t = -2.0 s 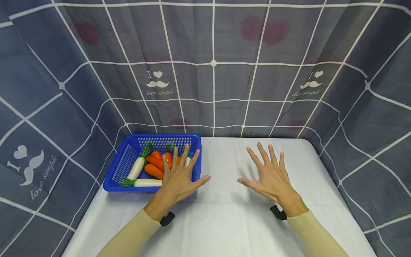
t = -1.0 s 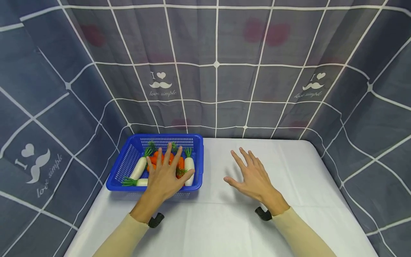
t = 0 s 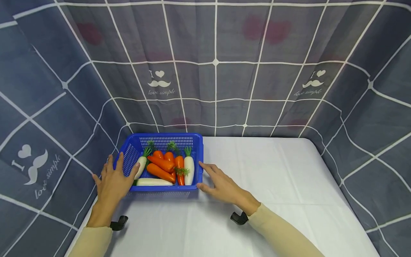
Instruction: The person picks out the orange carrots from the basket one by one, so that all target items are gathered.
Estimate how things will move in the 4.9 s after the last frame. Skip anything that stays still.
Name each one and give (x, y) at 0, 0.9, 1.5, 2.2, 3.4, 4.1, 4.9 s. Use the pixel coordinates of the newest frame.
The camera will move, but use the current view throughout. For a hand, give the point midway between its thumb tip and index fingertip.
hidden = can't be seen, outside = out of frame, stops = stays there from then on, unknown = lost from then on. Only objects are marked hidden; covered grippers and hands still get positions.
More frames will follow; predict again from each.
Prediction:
blue plastic basket: (157, 162) (165, 164) (183, 165) (206, 166) (218, 168) stops
orange carrot: (162, 164) (167, 166) (182, 167) (203, 168) (214, 169) stops
orange carrot: (161, 173) (165, 175) (181, 176) (201, 177) (214, 179) stops
orange carrot: (159, 156) (163, 156) (178, 158) (197, 158) (207, 163) stops
orange carrot: (170, 157) (174, 159) (189, 160) (208, 161) (217, 167) stops
left hand: (126, 159) (127, 163) (144, 167) (168, 170) (183, 161) (183, 151) (182, 151)
right hand: (196, 175) (202, 176) (219, 176) (244, 174) (248, 168) (219, 171) (218, 169)

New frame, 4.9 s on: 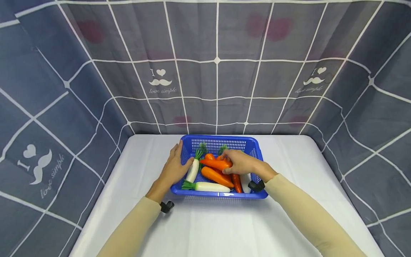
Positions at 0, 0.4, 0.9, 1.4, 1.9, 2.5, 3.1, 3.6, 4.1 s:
orange carrot: (216, 165) (222, 161) (231, 155) (251, 146) (275, 152) (279, 171) stops
left hand: (184, 149) (184, 150) (185, 150) (185, 154) (185, 157) stops
right hand: (220, 167) (226, 162) (236, 149) (259, 134) (276, 139) (275, 161) (277, 161) (275, 154) (259, 146)

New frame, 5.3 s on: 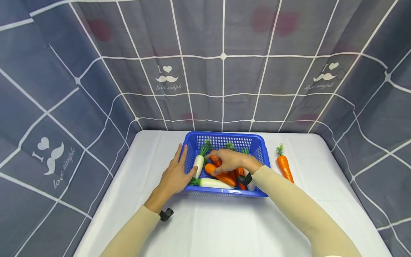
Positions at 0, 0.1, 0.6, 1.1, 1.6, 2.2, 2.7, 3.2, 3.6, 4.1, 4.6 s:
orange carrot: (220, 175) (220, 175) (220, 177) (221, 175) (231, 171) (262, 163) (285, 162) (296, 167) stops
right hand: (207, 168) (206, 170) (207, 176) (211, 173) (221, 167) (253, 158) (280, 153) (294, 158) (294, 160) (295, 159) (284, 150)

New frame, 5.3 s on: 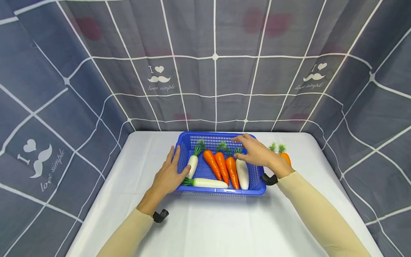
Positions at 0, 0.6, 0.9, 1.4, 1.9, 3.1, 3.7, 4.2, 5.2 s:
orange carrot: (212, 163) (212, 163) (212, 163) (211, 165) (212, 165) (227, 155) (250, 156) (268, 157) (302, 164)
right hand: (232, 149) (207, 158) (203, 160) (202, 162) (202, 160) (216, 143) (239, 141) (259, 142) (297, 150)

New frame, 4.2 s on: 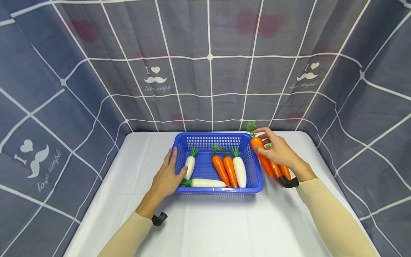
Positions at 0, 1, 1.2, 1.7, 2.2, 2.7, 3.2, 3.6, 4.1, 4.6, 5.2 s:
orange carrot: (262, 155) (296, 162) (297, 163) (296, 167) stops
right hand: (255, 140) (292, 148) (294, 149) (293, 153) (292, 155) (293, 155) (292, 155) (292, 155) (296, 155) (293, 151) (266, 148)

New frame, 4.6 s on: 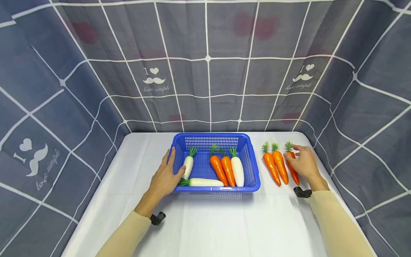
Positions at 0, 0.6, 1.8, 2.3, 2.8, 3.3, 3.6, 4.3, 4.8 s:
orange carrot: (218, 169) (218, 169) (218, 169) (216, 171) (217, 173) (217, 174) (218, 173) (217, 163) (232, 154)
right hand: (289, 151) (263, 148) (215, 161) (208, 166) (206, 170) (206, 170) (207, 169) (209, 156) (227, 143)

